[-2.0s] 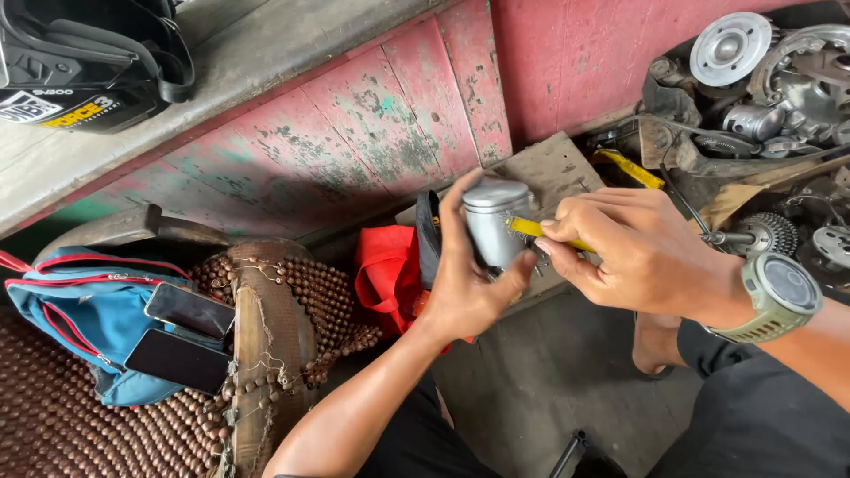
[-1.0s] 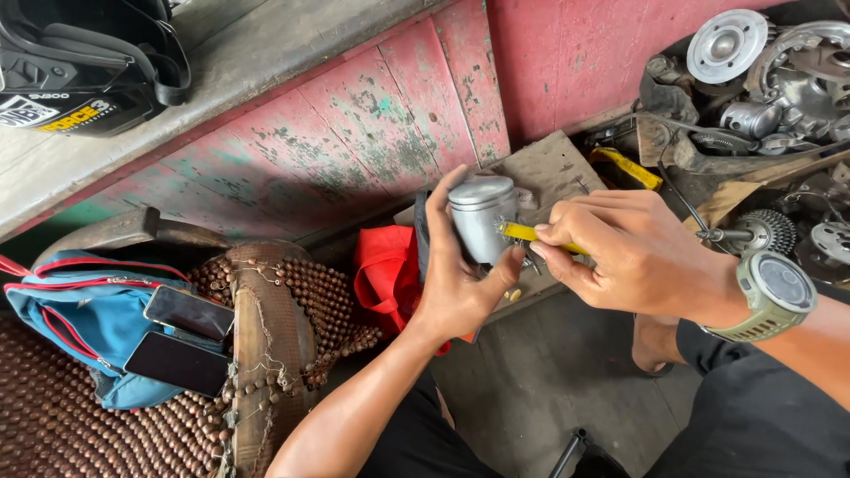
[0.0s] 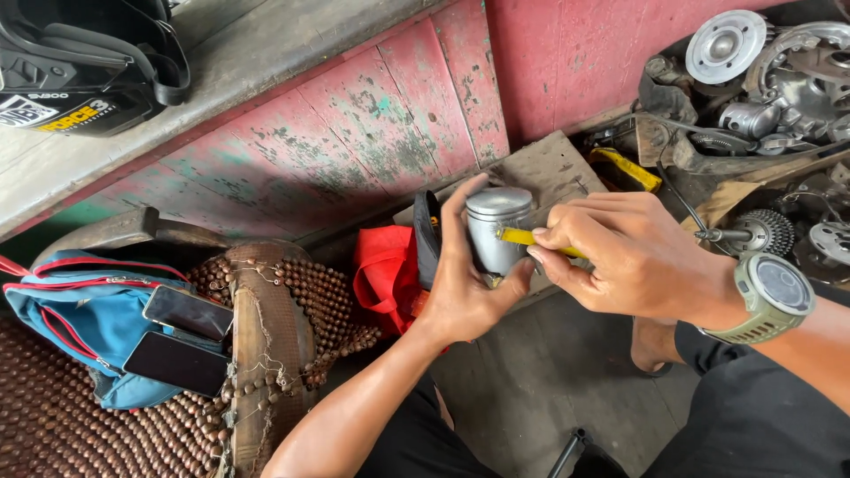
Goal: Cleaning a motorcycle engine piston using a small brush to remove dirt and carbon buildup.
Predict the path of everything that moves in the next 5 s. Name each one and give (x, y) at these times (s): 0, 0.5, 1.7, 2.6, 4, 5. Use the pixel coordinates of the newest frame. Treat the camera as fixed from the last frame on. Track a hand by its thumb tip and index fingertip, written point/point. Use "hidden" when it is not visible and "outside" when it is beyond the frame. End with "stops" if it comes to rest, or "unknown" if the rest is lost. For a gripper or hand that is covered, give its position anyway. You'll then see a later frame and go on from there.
silver engine piston: (499, 228) (480, 218) (489, 223) (511, 235) (486, 222) (500, 228)
left hand: (528, 264)/(485, 180) (514, 250)/(460, 170) (522, 259)/(467, 168) (536, 273)/(492, 178) (520, 259)/(462, 165) (528, 267)/(483, 174)

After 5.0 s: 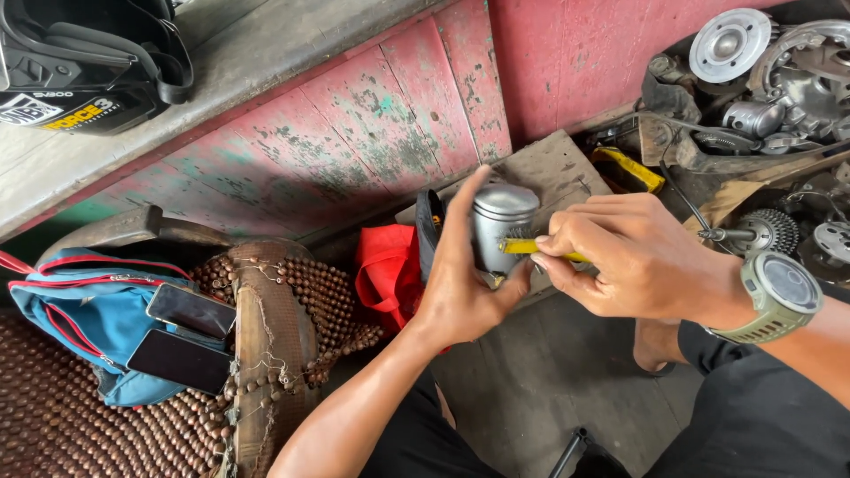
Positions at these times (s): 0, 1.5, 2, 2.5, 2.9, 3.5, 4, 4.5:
silver engine piston: (502, 226) (500, 227) (486, 222) (486, 230) (475, 253) (488, 267) (499, 267) (503, 272)
small yellow-handled brush: (566, 254) (566, 251) (568, 250) (566, 244) (565, 215) (565, 201) (560, 211) (557, 225)
left hand: (530, 264)/(485, 171) (526, 266)/(480, 173) (517, 257)/(460, 164) (527, 267)/(458, 180) (515, 276)/(447, 214) (453, 270)/(458, 232) (468, 268)/(482, 230) (451, 273)/(472, 235)
right hand: (538, 252)/(571, 253) (539, 251)/(566, 249) (541, 251)/(573, 247) (539, 249)/(561, 243) (527, 245)/(535, 240) (530, 235)/(543, 237) (515, 244)/(536, 235) (507, 263)/(542, 243)

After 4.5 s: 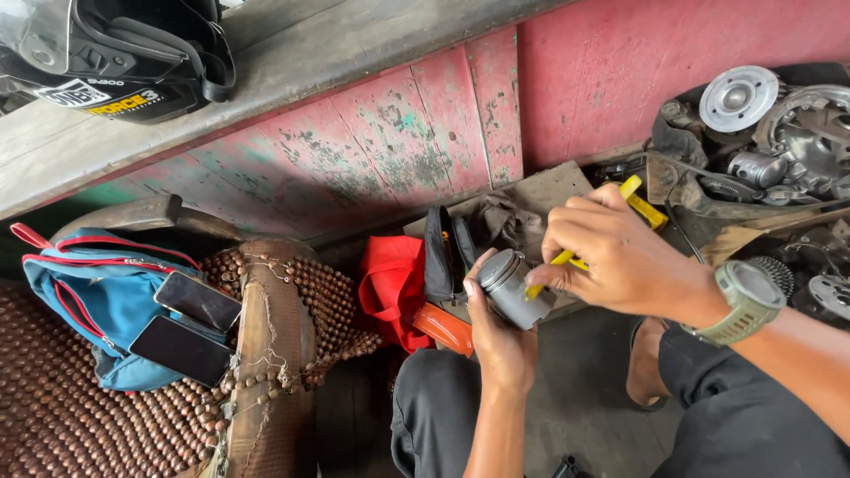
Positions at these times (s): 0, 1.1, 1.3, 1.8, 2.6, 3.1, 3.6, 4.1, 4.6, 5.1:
small yellow-handled brush: (572, 248) (572, 260) (579, 243) (573, 253) (573, 255) (573, 256) (574, 250) (579, 241) (574, 253) (568, 272)
left hand: (465, 284)/(487, 250) (470, 289)/(497, 256) (470, 289)/(498, 257) (473, 288)/(503, 257) stops
right hand: (523, 278)/(556, 264) (533, 296)/(562, 271) (541, 275)/(567, 256) (536, 291)/(563, 268) (534, 292)/(562, 269) (537, 292)/(565, 270) (535, 286)/(563, 263) (541, 274)/(571, 252) (529, 293)/(564, 263) (522, 317)/(558, 286)

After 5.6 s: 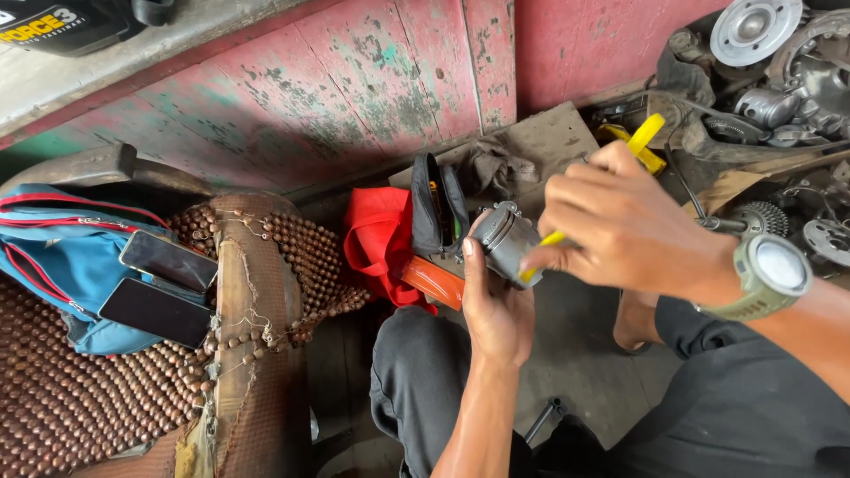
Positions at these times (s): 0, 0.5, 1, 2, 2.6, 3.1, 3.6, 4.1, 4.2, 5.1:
silver engine piston: (509, 246) (508, 245) (507, 247) (514, 247) (520, 250) (524, 251) (520, 267) (512, 262) (512, 262) (526, 253)
small yellow-handled brush: (571, 219) (584, 199) (581, 202) (567, 227) (586, 186) (583, 199) (620, 151) (572, 217) (583, 195) (586, 198)
left hand: (466, 243)/(496, 212) (463, 243)/(492, 210) (463, 247)/(490, 213) (471, 245)/(501, 216) (470, 246)/(501, 214) (472, 245)/(506, 216) (468, 245)/(524, 216) (460, 240)/(514, 220) (458, 241)/(511, 218) (474, 236)/(520, 211)
right hand: (520, 274)/(558, 234) (530, 236)/(575, 205) (528, 248)/(573, 211) (516, 277)/(554, 240) (528, 223)/(575, 197) (529, 248)/(568, 213) (560, 181)/(606, 169) (522, 266)/(553, 233) (530, 244)/(564, 212) (524, 242)/(567, 208)

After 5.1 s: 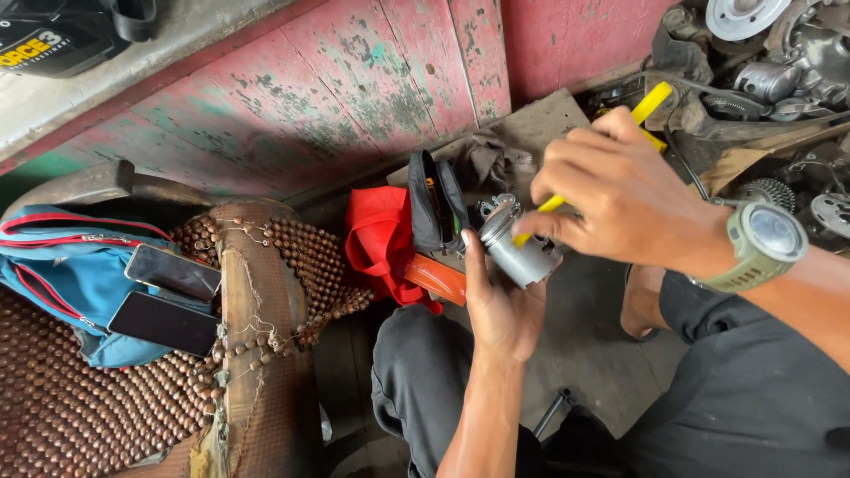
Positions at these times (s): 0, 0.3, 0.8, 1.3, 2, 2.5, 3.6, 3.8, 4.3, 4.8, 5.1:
silver engine piston: (518, 246) (522, 245) (509, 243) (502, 239) (504, 240) (498, 241) stops
small yellow-handled brush: (571, 187) (572, 186) (562, 209) (555, 217) (562, 208) (563, 208) (587, 164) (585, 164) (567, 197) (575, 180) (576, 174)
left hand: (464, 232)/(510, 204) (466, 232)/(515, 207) (460, 236)/(512, 214) (461, 235)/(512, 209) (454, 237)/(505, 211) (440, 241)/(496, 217) (447, 238)/(482, 208) (448, 235)/(495, 206) (449, 237)/(494, 205) stops
right hand: (511, 236)/(553, 198) (513, 233)/(553, 194) (510, 262)/(544, 223) (504, 271)/(536, 235) (508, 258)/(549, 222) (511, 269)/(552, 229) (539, 210)/(562, 181) (537, 208)/(562, 179) (525, 255)/(543, 213) (525, 239)/(551, 197) (525, 224)/(557, 190)

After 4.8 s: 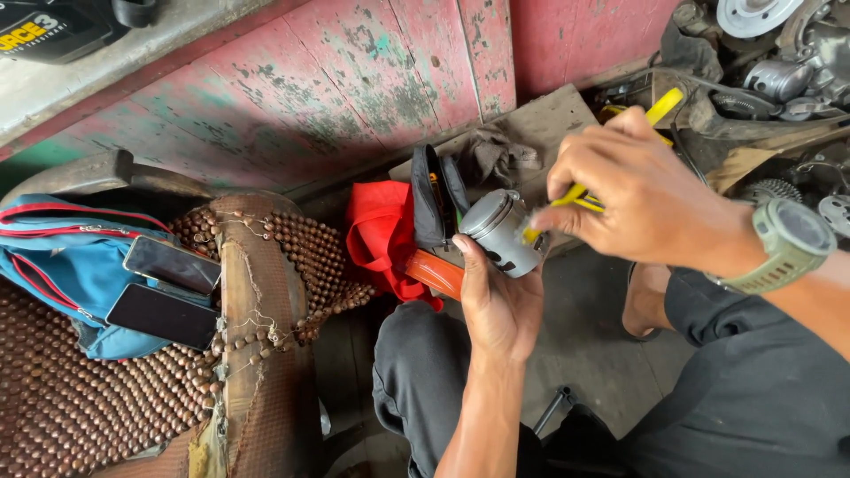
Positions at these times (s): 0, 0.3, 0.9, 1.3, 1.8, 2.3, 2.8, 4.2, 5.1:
small yellow-handled brush: (587, 179) (588, 174) (593, 174) (590, 174) (588, 186) (600, 167) (586, 196) (595, 177) (600, 173)
left hand: (457, 241)/(493, 204) (459, 239)/(497, 205) (465, 238)/(494, 199) (465, 236)/(488, 199) (462, 236)/(497, 199) (459, 238)/(492, 196) (456, 235)/(501, 196) (471, 237)/(490, 204) (479, 243)/(490, 222)
right hand: (534, 238)/(562, 197) (535, 223)/(568, 189) (538, 223)/(570, 188) (538, 221)/(566, 186) (536, 243)/(560, 204) (544, 214)/(576, 183) (535, 244)/(562, 211) (538, 234)/(565, 192) (546, 212)/(569, 192)

